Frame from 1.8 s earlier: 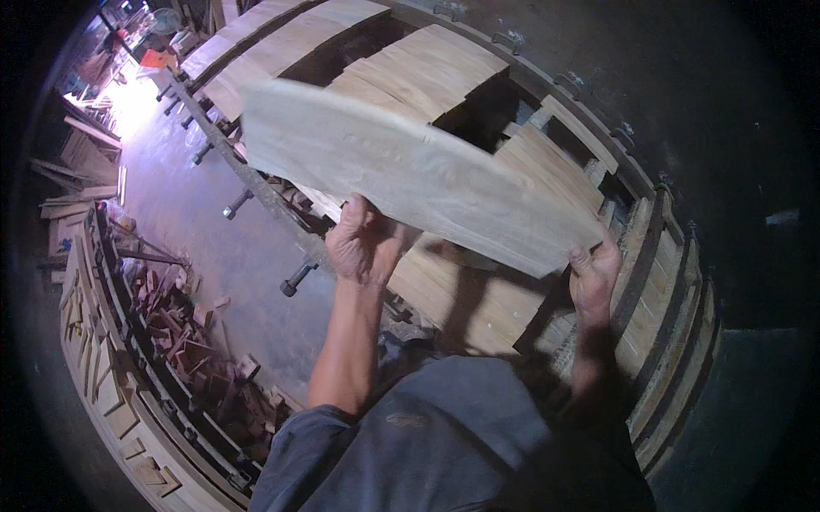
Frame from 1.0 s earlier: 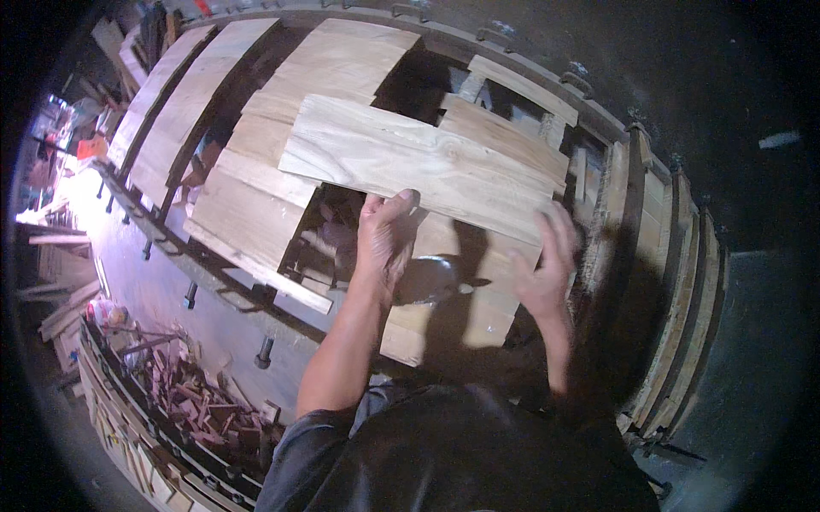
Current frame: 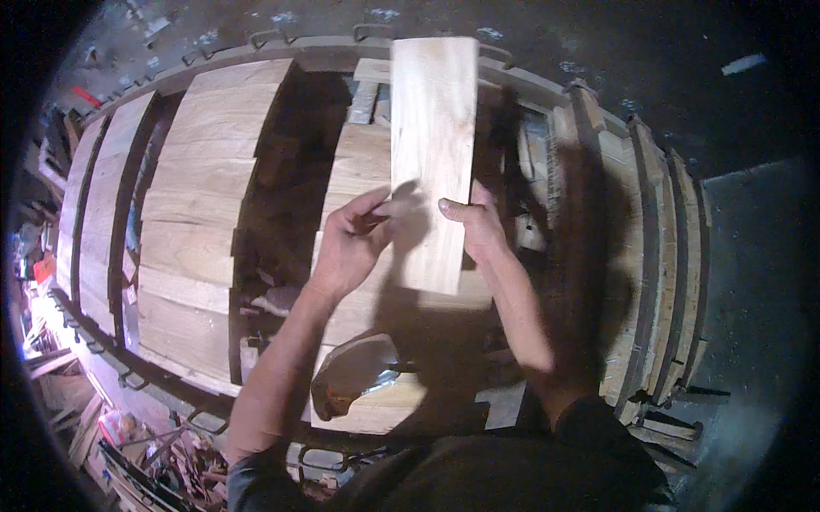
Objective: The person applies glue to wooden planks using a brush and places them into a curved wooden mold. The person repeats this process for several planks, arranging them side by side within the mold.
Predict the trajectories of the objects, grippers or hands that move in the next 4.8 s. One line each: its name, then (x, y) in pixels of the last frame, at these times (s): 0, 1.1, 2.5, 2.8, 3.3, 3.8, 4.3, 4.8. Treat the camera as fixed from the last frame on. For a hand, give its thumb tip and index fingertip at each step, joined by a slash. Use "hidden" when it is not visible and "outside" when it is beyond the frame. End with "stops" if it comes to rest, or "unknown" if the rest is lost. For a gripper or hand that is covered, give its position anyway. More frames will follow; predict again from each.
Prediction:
wide pale wooden plank: (432, 160) (431, 155) (433, 160) (425, 164) (439, 171) (413, 186) stops
narrow pale wooden plank: (373, 70) (373, 70) (373, 70) (373, 70) (373, 70) (373, 70) (416, 73) (425, 90)
left hand: (388, 227)/(383, 194) (384, 272)/(381, 245) stops
right hand: (441, 204)/(440, 175) (420, 156)/(420, 155) (464, 122)/(445, 95) (463, 137)/(440, 111) (479, 173)/(471, 165) (426, 183)/(423, 180) (444, 89)/(439, 71) (450, 92)/(443, 85)

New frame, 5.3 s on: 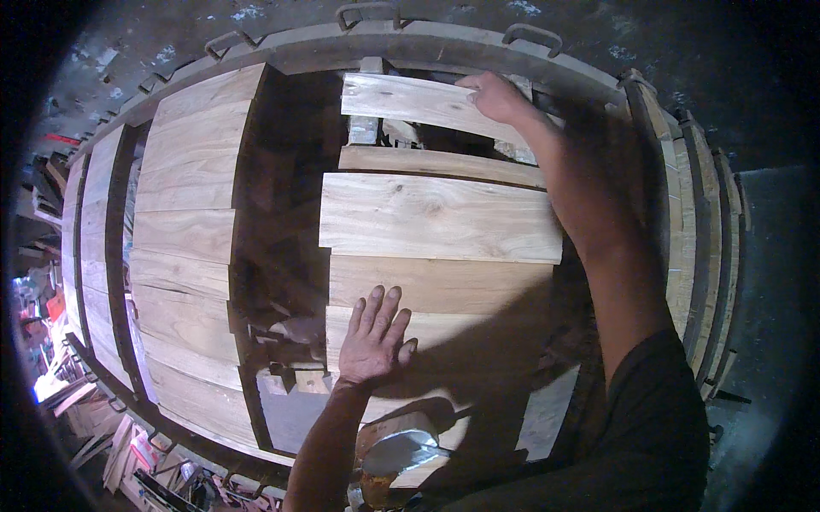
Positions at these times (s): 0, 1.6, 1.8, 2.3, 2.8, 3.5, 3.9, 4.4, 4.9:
wide pale wooden plank: (442, 218) (435, 213) (438, 127) (449, 64) (447, 76) stops
narrow pale wooden plank: (448, 106) (445, 112) (445, 112) (445, 112) (451, 112) (434, 164) (439, 162) (439, 186) (414, 440)
left hand: (412, 342)/(405, 313) (412, 340)/(405, 312) (413, 341)/(406, 313) (412, 341)/(405, 314) (411, 342)/(404, 313) (411, 343)/(405, 315) (411, 340)/(404, 312) (413, 342)/(405, 307) (333, 497)/(330, 498)
right hand: (470, 98)/(457, 83) (461, 246)/(444, 178) (473, 165)/(456, 105) (462, 106)/(455, 77) (445, 109)/(437, 93) (462, 101)/(453, 80) (415, 156)/(426, 143) (445, 209)/(453, 185) (435, 459)/(423, 465)

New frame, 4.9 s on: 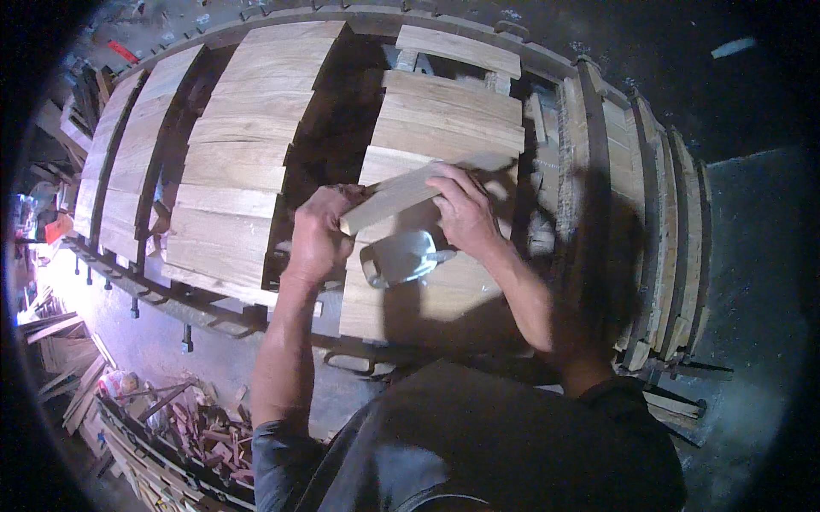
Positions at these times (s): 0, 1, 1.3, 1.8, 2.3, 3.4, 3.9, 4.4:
narrow pale wooden plank: (425, 189) (366, 222) (357, 203) (360, 208) (369, 211) (383, 207) stops
glue brush: (437, 257) (420, 272) (420, 274) (428, 267) (445, 250) (446, 255) (405, 222) (361, 216)
left hand: (355, 224)/(361, 198) (315, 292)/(301, 283) (307, 246)/(306, 240) (307, 253)/(306, 242) (318, 263)/(313, 248) (327, 261)/(322, 248) (319, 251)/(318, 237) (318, 248)/(316, 235)
right hand: (440, 201)/(434, 182) (421, 272)/(425, 263) (426, 274)/(429, 263) (443, 251)/(446, 251) (456, 229)/(467, 243) (464, 238)/(472, 246) (449, 202)/(447, 212) (390, 197)/(392, 198)

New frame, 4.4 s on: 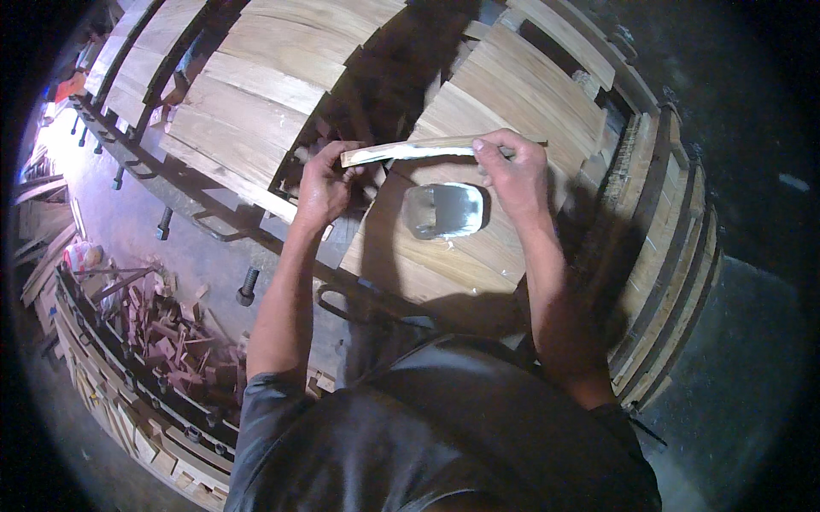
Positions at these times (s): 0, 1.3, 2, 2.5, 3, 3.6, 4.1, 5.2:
narrow pale wooden plank: (443, 148) (442, 145) (430, 143) (443, 141) (442, 143) (442, 143) (438, 140) (548, 91)
glue brush: (438, 151) (526, 140) (371, 142) (389, 144) (526, 138) (420, 149) (488, 208) (478, 224)
left hand: (358, 166)/(363, 150) (350, 171)/(350, 153) (362, 172)/(359, 155) (359, 164)/(356, 149) (352, 166)/(354, 150) (351, 167)/(349, 152) (354, 163)/(352, 148) (479, 91)/(467, 74)
right hand: (477, 144)/(475, 146) (546, 146)/(548, 149) (419, 133)/(413, 151) (438, 144)/(430, 148) (551, 150)/(547, 156) (446, 168)/(444, 161) (508, 217)/(505, 215) (616, 152)/(608, 147)

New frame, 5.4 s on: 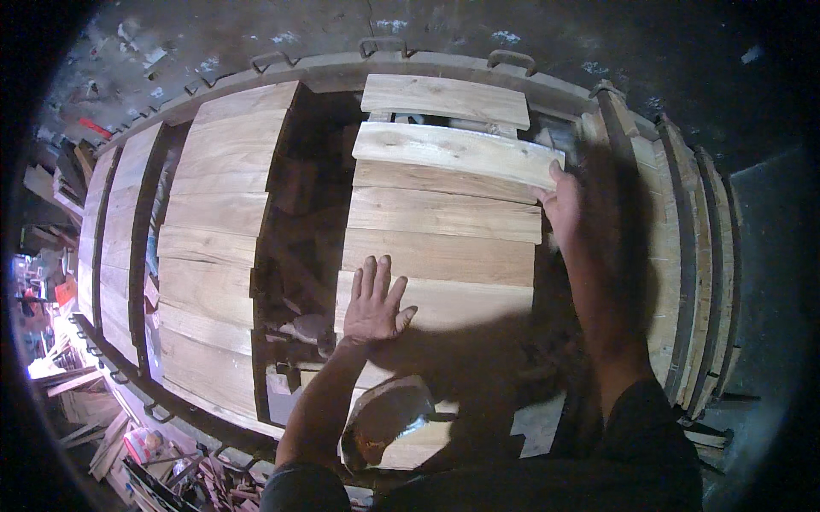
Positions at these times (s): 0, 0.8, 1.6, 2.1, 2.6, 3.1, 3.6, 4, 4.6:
narrow pale wooden plank: (459, 152) (443, 132) (441, 130) (444, 130) stops
narrow brown wooden plank: (446, 180) (446, 180) (446, 180) (446, 180) (434, 171) (428, 184) (411, 339) (401, 348) (396, 315)
glue brush: (433, 417) (433, 417) (433, 417) (433, 417) (433, 417) (433, 417) (433, 417) (431, 415) (420, 435)
left hand: (414, 310)/(401, 278) (411, 310)/(402, 281) (409, 309)/(401, 281) (410, 308)/(400, 282) (410, 309)/(400, 281) (408, 305)/(396, 267) (321, 374)/(324, 357) (324, 388)/(331, 376) (332, 379)/(335, 355)
right hand: (554, 161)/(544, 158) (473, 147)/(472, 129) (469, 144)/(461, 133) (469, 144)/(460, 133) (442, 167)/(443, 151) (464, 196)/(455, 178) (459, 343)/(438, 330) (464, 411)/(452, 394) (442, 422)/(431, 417)

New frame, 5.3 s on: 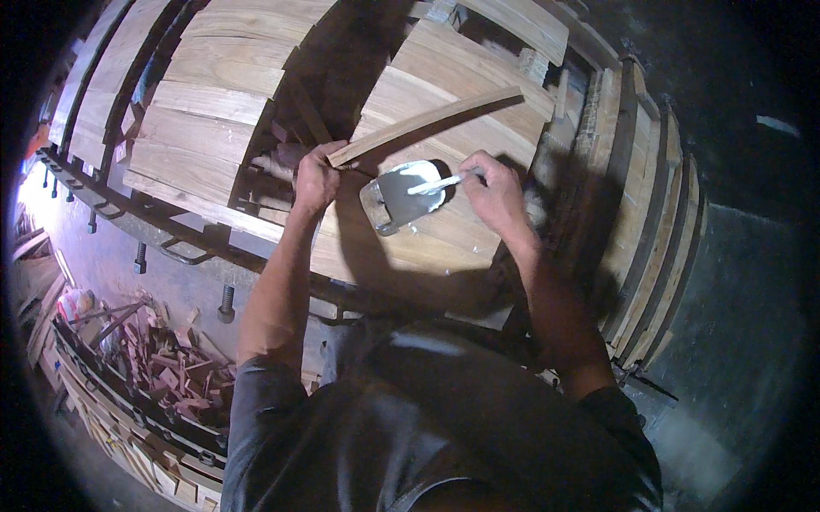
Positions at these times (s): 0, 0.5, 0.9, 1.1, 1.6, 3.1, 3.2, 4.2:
narrow brown wooden plank: (425, 123) (427, 119) (425, 118) (426, 116) (428, 111) (426, 108) (426, 107) (446, 86)
glue brush: (442, 183) (464, 159) (381, 131) (422, 111) (490, 90) (344, 132) (342, 133) (454, 181)
left hand: (343, 164)/(347, 148) (353, 161)/(347, 147) (361, 157)/(348, 142) (362, 154)/(349, 140) (361, 151)/(352, 139) (359, 147)/(347, 133) (359, 147)/(347, 133) (365, 90)/(375, 98)
right hand: (460, 177)/(463, 173) (500, 144)/(505, 150) (412, 118)/(422, 121) (447, 99)/(454, 103) (514, 83)/(521, 86) (386, 118)/(389, 120) (389, 117)/(390, 121) (488, 126)/(478, 124)

